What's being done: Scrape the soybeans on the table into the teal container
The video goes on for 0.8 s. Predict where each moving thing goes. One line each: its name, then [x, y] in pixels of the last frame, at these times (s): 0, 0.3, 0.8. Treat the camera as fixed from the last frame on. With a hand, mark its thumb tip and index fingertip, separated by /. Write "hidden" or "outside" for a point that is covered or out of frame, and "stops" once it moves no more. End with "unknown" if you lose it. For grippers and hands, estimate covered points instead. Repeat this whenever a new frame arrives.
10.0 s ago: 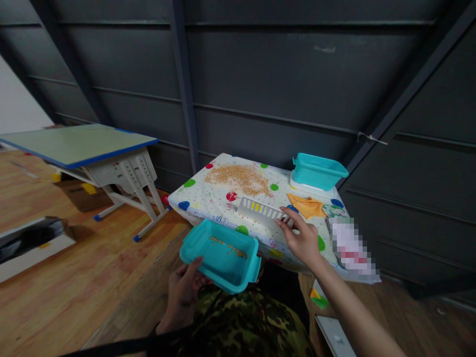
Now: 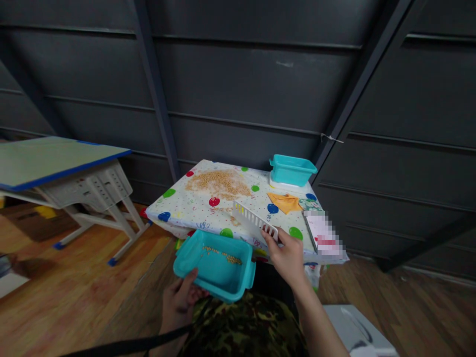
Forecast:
white slotted plastic scraper: [254, 222] [244, 232] [259, 209]
left hand: [205, 266]/[196, 281] [207, 264]/[195, 276] [204, 265]/[190, 272]
right hand: [263, 227]/[262, 238] [257, 241]/[248, 242] [270, 215]/[266, 221]

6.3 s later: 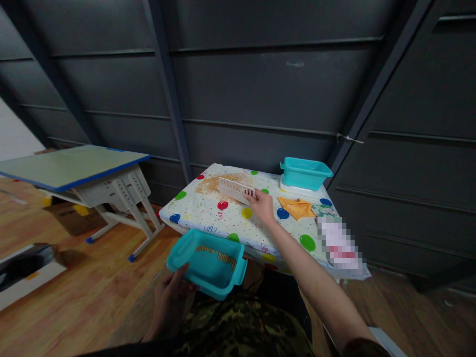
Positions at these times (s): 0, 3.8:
white slotted plastic scraper: [237, 190] [226, 199]
right hand: [244, 195]/[251, 201] [232, 203]/[240, 209]

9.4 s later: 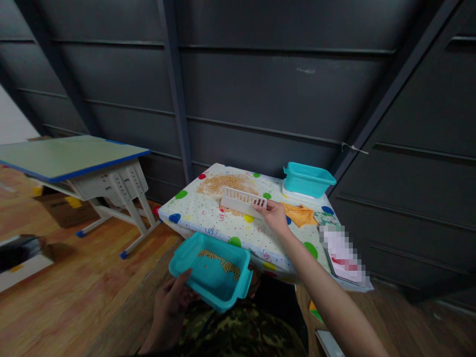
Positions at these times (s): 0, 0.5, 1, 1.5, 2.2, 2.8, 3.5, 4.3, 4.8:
white slotted plastic scraper: [242, 201] [244, 201] [242, 203] [240, 206] [241, 206] [239, 208] [237, 214] [233, 227] [246, 206]
right hand: [249, 204]/[257, 211] [251, 204]/[257, 210] [248, 206]/[255, 211] [247, 208]/[254, 212] [247, 206]/[253, 212] [246, 209]/[256, 216] [246, 217]/[251, 225] [244, 230]/[251, 240] [254, 207]/[258, 216]

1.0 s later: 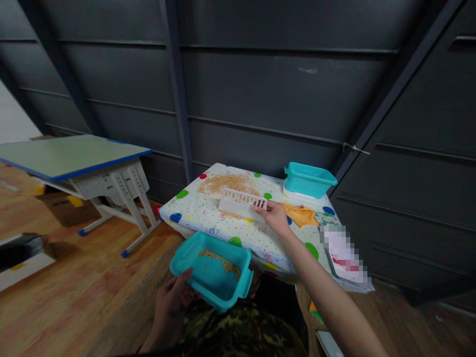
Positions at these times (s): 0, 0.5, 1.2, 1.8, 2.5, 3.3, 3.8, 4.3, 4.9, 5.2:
white slotted plastic scraper: [242, 203] [240, 206] [242, 206] [240, 208] [238, 214] [233, 227] [247, 206] [242, 205] [236, 208] [237, 211]
right hand: [249, 206]/[255, 211] [248, 208]/[254, 212] [248, 206]/[254, 212] [247, 209]/[257, 216] [247, 217]/[252, 225] [245, 230]/[252, 240] [255, 207]/[259, 216] [247, 206]/[251, 214] [243, 209]/[247, 217] [247, 212]/[249, 217]

